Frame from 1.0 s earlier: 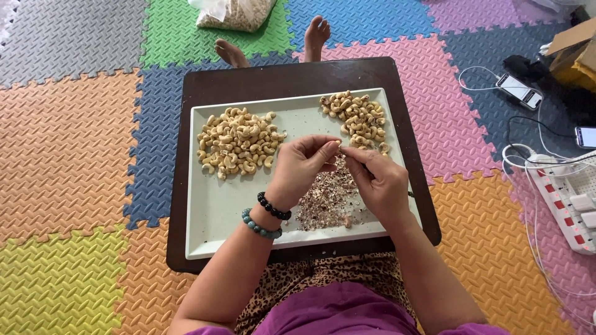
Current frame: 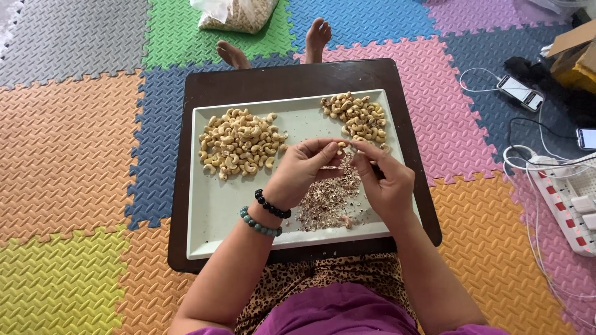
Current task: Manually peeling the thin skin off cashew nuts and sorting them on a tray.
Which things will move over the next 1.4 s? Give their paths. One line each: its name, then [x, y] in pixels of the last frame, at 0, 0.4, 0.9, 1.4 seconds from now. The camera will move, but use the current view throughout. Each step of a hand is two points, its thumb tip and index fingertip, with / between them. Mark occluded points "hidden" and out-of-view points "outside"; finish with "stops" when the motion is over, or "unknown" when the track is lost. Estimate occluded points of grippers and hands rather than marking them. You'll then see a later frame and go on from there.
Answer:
right hand: [358, 154]/[355, 144] [348, 161]/[348, 147] [347, 162]/[349, 148] [351, 156]/[348, 146]

